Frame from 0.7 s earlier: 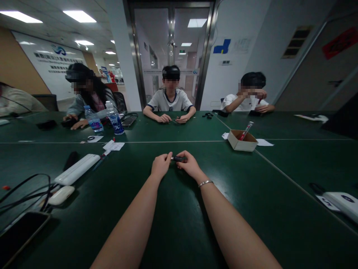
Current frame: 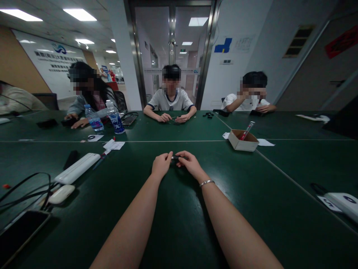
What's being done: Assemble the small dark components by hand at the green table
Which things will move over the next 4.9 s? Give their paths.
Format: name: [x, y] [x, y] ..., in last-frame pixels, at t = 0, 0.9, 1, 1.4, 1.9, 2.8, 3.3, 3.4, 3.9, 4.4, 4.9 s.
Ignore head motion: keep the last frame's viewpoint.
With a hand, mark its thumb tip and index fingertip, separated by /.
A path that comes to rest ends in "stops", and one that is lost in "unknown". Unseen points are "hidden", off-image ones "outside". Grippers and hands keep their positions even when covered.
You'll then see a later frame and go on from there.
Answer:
left hand: [172, 152]/[171, 162] [171, 152]/[171, 163] [171, 151]/[171, 163] [169, 151]/[170, 163] [170, 151]/[170, 163] [170, 151]/[169, 163] [169, 150]/[167, 162] [169, 150]/[167, 162] [170, 151]/[167, 162] [172, 153]/[170, 160] [172, 159]/[172, 153]

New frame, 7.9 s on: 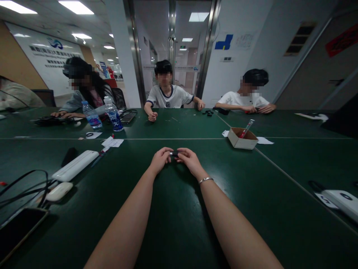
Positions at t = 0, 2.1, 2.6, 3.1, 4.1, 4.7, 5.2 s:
small black component with silver tip: hidden hidden [193, 155] [182, 151] [175, 149] stops

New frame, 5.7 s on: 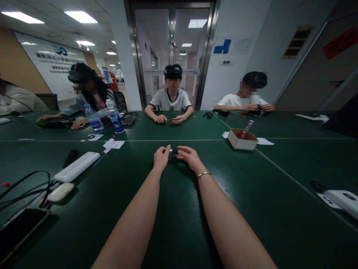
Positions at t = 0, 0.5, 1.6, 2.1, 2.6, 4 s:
left hand: [170, 146]/[169, 153] [170, 145]/[170, 155] [171, 147]/[170, 155] [175, 150]/[172, 149] [174, 148]/[170, 155] [175, 152]/[174, 147]

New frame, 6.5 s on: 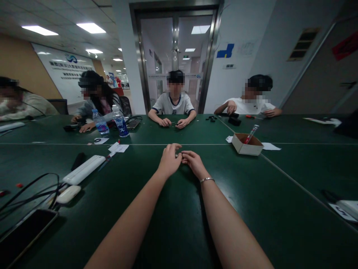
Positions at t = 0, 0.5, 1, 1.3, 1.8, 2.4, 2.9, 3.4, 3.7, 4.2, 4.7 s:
left hand: [181, 153]/[183, 148] [176, 155]/[178, 155] [175, 155]/[176, 155] [176, 155]/[176, 155] [175, 155]/[175, 152] [172, 152]/[174, 153] [174, 153]/[176, 157] [173, 153]/[175, 153] stops

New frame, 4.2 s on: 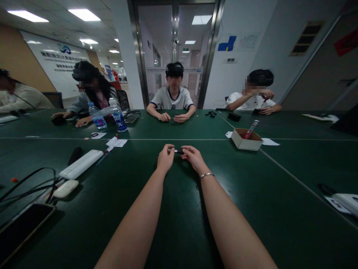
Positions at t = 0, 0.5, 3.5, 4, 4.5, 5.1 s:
left hand: [173, 149]/[174, 147] [174, 149]/[175, 148] [174, 159]/[176, 157] [175, 155]/[178, 151] [179, 153]/[180, 152] [181, 150]/[183, 147]

